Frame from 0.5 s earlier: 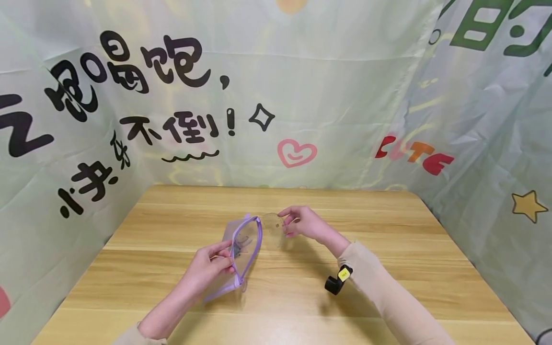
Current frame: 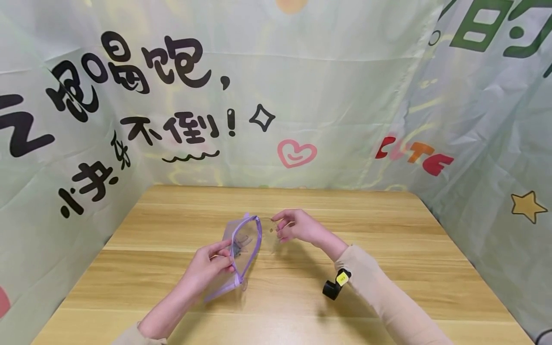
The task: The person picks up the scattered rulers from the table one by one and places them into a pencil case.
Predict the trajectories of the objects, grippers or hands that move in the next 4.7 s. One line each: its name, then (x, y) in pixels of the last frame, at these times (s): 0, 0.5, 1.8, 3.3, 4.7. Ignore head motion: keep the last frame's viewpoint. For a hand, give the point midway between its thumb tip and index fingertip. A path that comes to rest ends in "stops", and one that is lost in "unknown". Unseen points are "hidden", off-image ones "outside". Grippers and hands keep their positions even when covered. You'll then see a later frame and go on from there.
clear plastic protractor ruler: (267, 232) (260, 233) (248, 238) hidden hidden
left hand: (235, 252) (236, 253) (236, 253) (235, 251) (252, 257)
right hand: (279, 229) (272, 229) (262, 232) (259, 235) (282, 239)

